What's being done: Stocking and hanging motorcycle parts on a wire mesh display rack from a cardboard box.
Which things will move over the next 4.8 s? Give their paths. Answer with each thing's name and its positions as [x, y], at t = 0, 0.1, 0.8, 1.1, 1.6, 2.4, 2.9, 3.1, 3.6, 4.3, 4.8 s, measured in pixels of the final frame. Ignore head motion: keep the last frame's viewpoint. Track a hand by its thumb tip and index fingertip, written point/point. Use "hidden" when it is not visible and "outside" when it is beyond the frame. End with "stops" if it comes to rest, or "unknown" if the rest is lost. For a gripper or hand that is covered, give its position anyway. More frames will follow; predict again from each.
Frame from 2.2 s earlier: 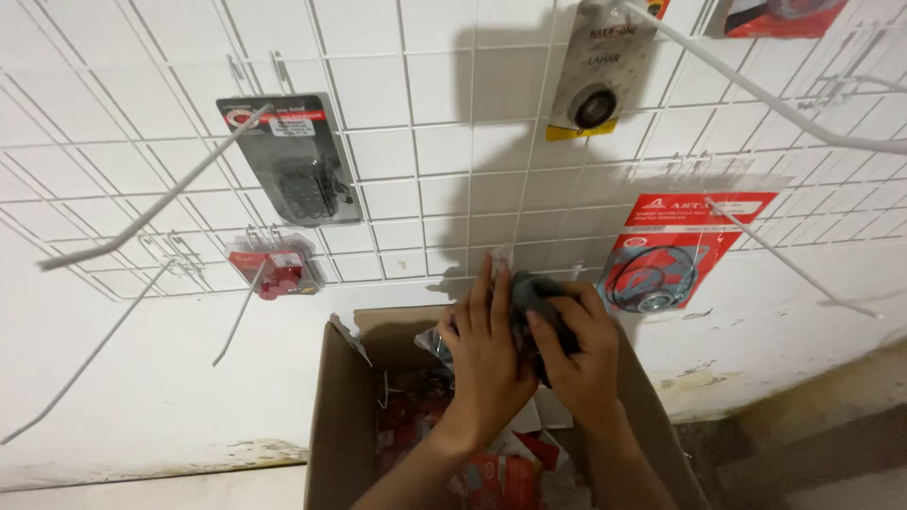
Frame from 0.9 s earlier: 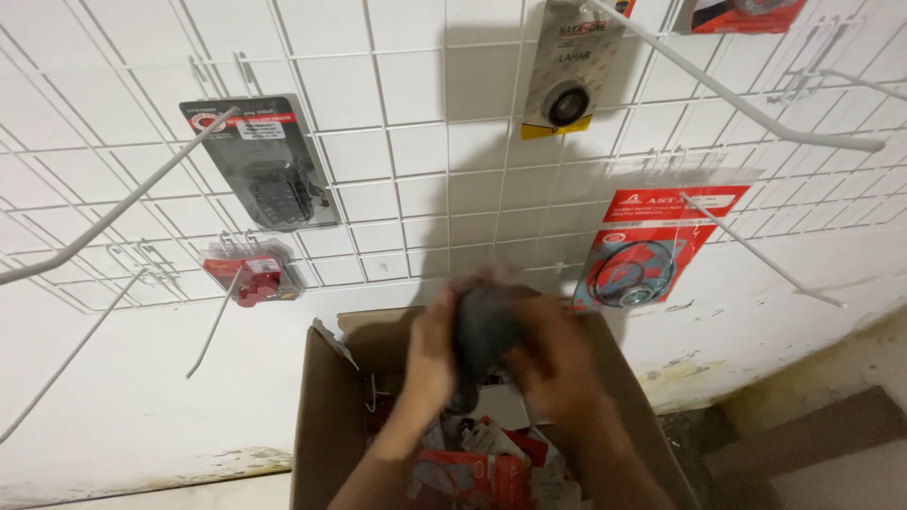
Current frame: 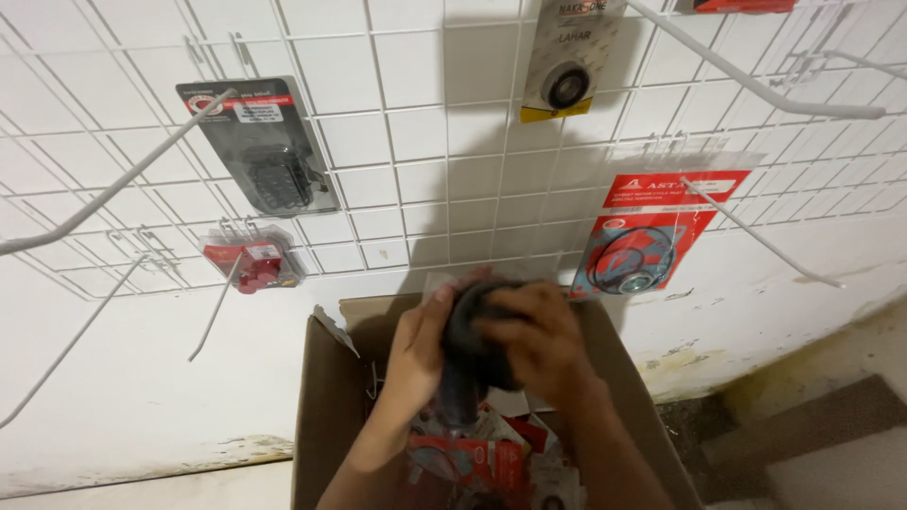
clear bag of black handlebar grips: [459, 368] [454, 330] [449, 365] [448, 325] [456, 338] [458, 335] [463, 328] [455, 331] [448, 328] [448, 348] [520, 271]
dark grey and yellow cloth: [482, 333] [517, 301] [472, 343] [534, 294] [497, 351] [511, 340] [482, 356] [529, 307] [532, 304] [526, 298] [554, 308]
left hand: [441, 289]/[486, 279] [422, 284]/[468, 264] [453, 326]/[451, 292] [426, 279]/[472, 272] [445, 290]/[494, 291] [432, 295]/[448, 320] [451, 295]/[491, 306] [422, 300]/[430, 345] [412, 295]/[416, 335] [390, 283]/[413, 291] [498, 303]/[472, 246]
right hand: [505, 336]/[484, 323] [536, 306]/[516, 290] [494, 357]/[471, 349] [541, 324]/[523, 302] [511, 370]/[494, 355] [524, 359]/[512, 347] [514, 371]/[499, 358] [536, 330]/[522, 313] [530, 329]/[518, 313] [525, 299]/[528, 264] [516, 310]/[562, 243]

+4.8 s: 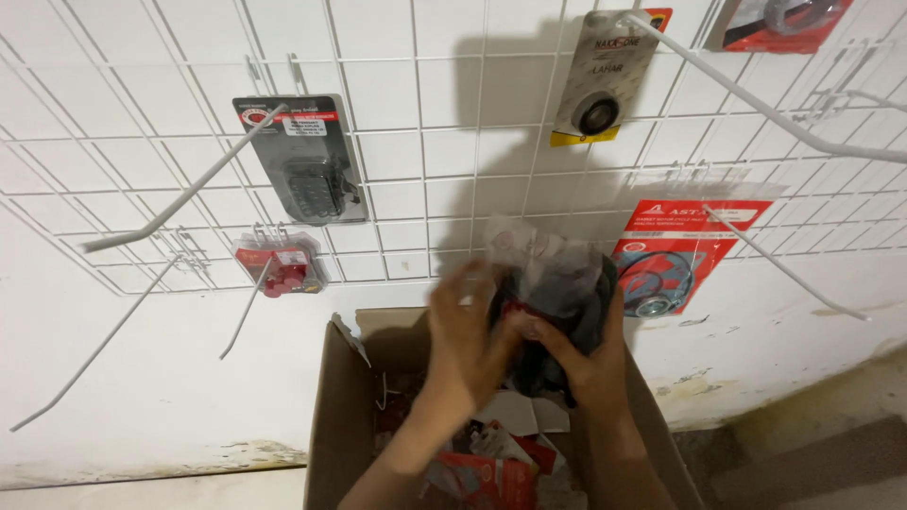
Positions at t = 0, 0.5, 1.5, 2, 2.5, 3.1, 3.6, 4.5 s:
clear bag of black handlebar grips: [543, 290] [442, 306] [447, 306] [448, 313] [454, 315] [487, 321] [484, 318] [496, 334]
dark grey and yellow cloth: [574, 329] [468, 362] [495, 370] [504, 372] [511, 376] [520, 332] [517, 332] [588, 300]
left hand: [520, 320]/[497, 264] [388, 285]/[455, 265] [408, 295]/[454, 275] [407, 285]/[456, 276] [413, 287]/[470, 265] [469, 311]/[508, 297] [462, 304]/[506, 295] [445, 298]/[502, 296]
right hand: [538, 329]/[584, 266] [479, 387]/[494, 329] [491, 366]/[500, 336] [496, 366]/[504, 335] [504, 380]/[505, 344] [505, 337]/[515, 309] [512, 335]/[520, 307] [558, 302]/[583, 274]

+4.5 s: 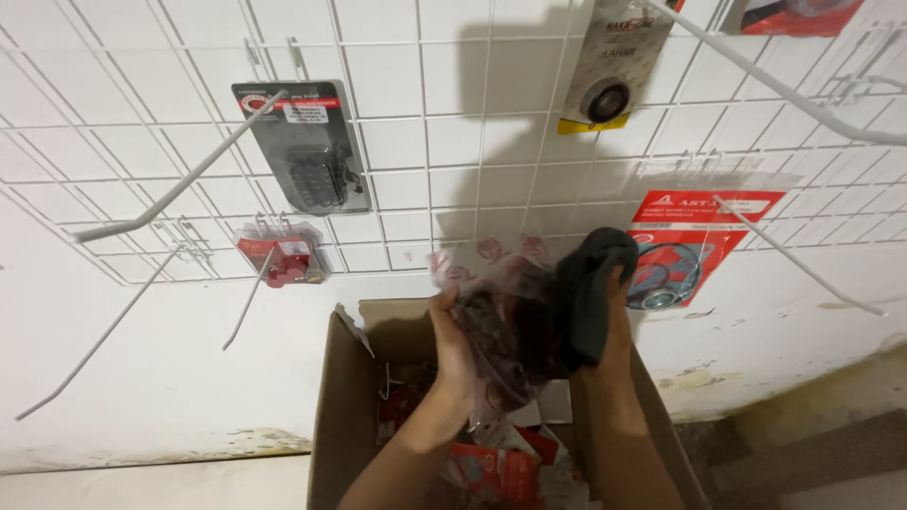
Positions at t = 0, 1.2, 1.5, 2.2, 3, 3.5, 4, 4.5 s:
clear bag of black handlebar grips: [499, 326] [510, 338] [489, 307] [505, 348] [495, 298] [488, 293] [499, 304] [480, 301]
dark grey and yellow cloth: [592, 290] [578, 305] [639, 285] [523, 302] [512, 318] [555, 295] [567, 304] [525, 378]
left hand: [447, 289]/[505, 287] [498, 296]/[498, 270] [478, 282]/[470, 248] [513, 328]/[504, 288] [492, 315]/[491, 285] [498, 295]/[486, 283] [493, 281]/[486, 253] [462, 281]/[456, 251]
right hand: [562, 293]/[588, 264] [553, 308]/[549, 284] [642, 287]/[656, 260] [549, 325]/[517, 290] [548, 340]/[517, 303] [574, 309]/[560, 275] [582, 312]/[587, 271] [538, 392]/[521, 353]

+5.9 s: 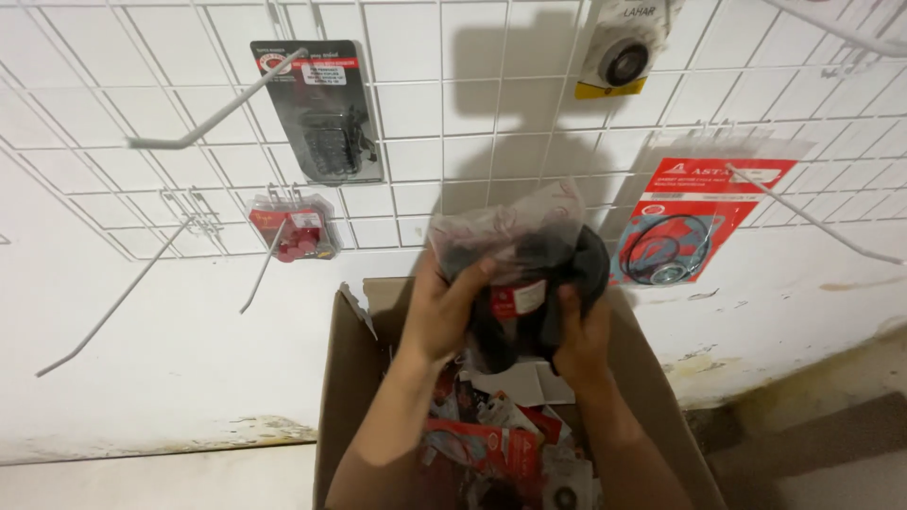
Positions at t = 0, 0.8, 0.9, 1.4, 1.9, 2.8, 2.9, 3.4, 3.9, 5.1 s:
clear bag of black handlebar grips: [510, 283] [500, 274] [510, 275] [516, 277] [505, 249] [489, 243] [498, 242] [487, 268] [503, 249] [504, 278]
dark grey and yellow cloth: [587, 272] [603, 281] [634, 271] [610, 279] [681, 266] [601, 298] [535, 306] [562, 318] [546, 296] [565, 346]
left hand: [490, 260]/[491, 227] [469, 251]/[467, 224] [483, 258]/[480, 226] [483, 250]/[486, 222] [493, 256]/[499, 238] [480, 246]/[496, 234] [489, 251]/[509, 246] [478, 258]/[488, 257] [510, 275]/[507, 251] [500, 295]/[501, 272]
right hand: [557, 291]/[562, 263] [563, 289]/[588, 250] [591, 277]/[618, 244] [567, 285]/[613, 245] [634, 261]/[673, 225] [595, 321]/[615, 275] [571, 322]/[586, 288] [583, 275]/[596, 257] [566, 304]/[575, 282] [561, 313]/[559, 294]

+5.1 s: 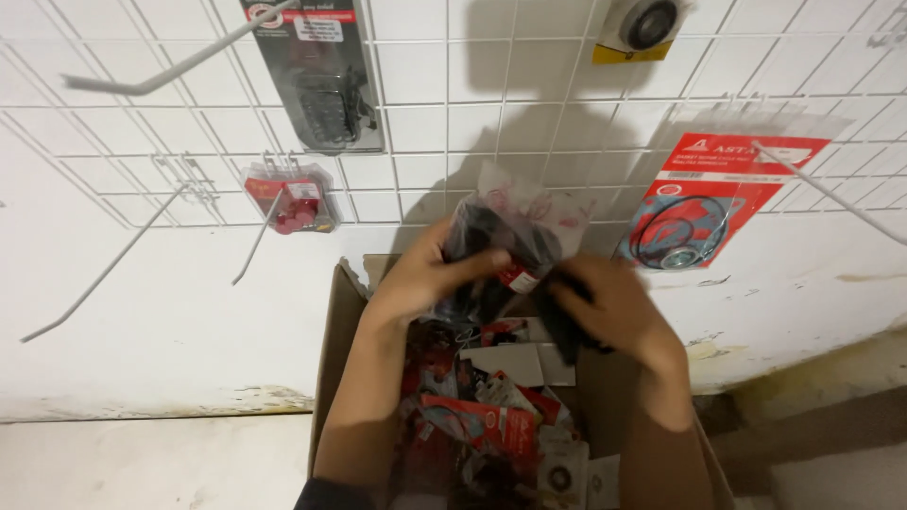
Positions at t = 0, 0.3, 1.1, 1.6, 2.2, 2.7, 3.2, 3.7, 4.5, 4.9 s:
clear bag of black handlebar grips: [507, 248] [511, 244] [361, 316] [180, 396] [104, 378] [112, 368] [165, 317] [191, 268] [223, 238] [223, 238]
dark grey and yellow cloth: [567, 315] [352, 417] [352, 417] [352, 417] [352, 417] [352, 417] [352, 417] [352, 417] [352, 417] [472, 363]
left hand: [502, 265]/[504, 242] [504, 241]/[501, 228] [305, 302]/[306, 247] [77, 356]/[94, 363] outside outside [79, 260]/[95, 268] [125, 211]/[136, 218] [332, 314]/[302, 297] [453, 308]/[453, 298]
right hand: [566, 287]/[564, 268] [556, 262]/[538, 253] [411, 248]/[419, 240] [175, 354]/[191, 343] [63, 334]/[90, 324] [81, 333]/[99, 323] [160, 270]/[173, 269] [191, 214]/[182, 206] [388, 275]/[379, 267] [460, 383]/[457, 328]

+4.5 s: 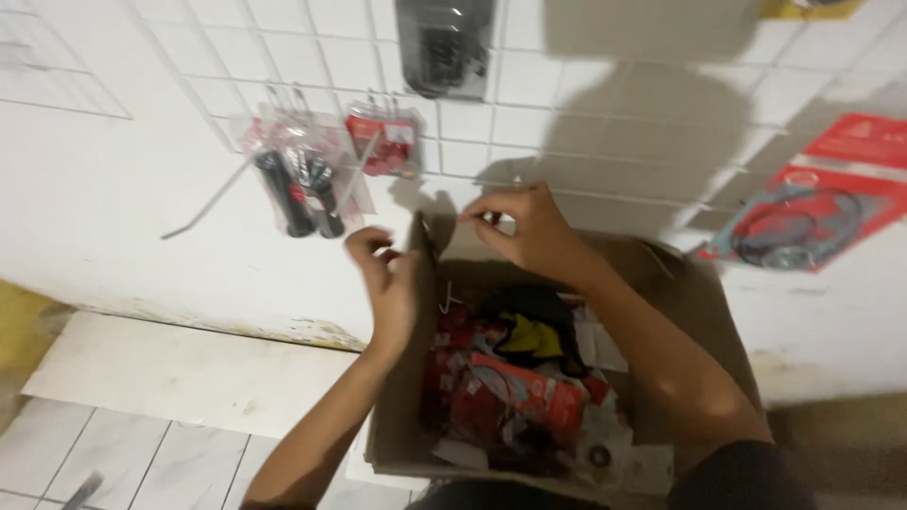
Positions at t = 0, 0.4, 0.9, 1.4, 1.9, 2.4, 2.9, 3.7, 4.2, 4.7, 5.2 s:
dark grey and yellow cloth: [530, 331] [542, 329] [555, 300] [640, 224] [768, 191] [671, 225] [757, 200] [697, 222] [676, 229] [741, 205] [677, 227]
small red blister pack of rollers: [453, 323] [453, 323] [522, 305] [620, 276] hidden hidden hidden hidden hidden hidden hidden
left hand: [413, 256]/[386, 234] [523, 270]/[523, 260] [496, 288]/[494, 281] [538, 278]/[554, 225] [664, 236]/[646, 207] [641, 233]/[657, 183] [651, 254]/[661, 183] [646, 250]/[661, 209] [646, 247]/[667, 217] [635, 236]/[677, 185] [634, 241]/[672, 194]
right hand: [478, 224]/[469, 215] [519, 346]/[523, 291] [566, 316]/[562, 300] [652, 271]/[647, 208] [733, 214]/[784, 179] [669, 263]/[678, 222] [720, 226]/[736, 206] [704, 230]/[719, 218] [651, 269]/[660, 242] [716, 229]/[730, 206] [685, 235]/[704, 220]

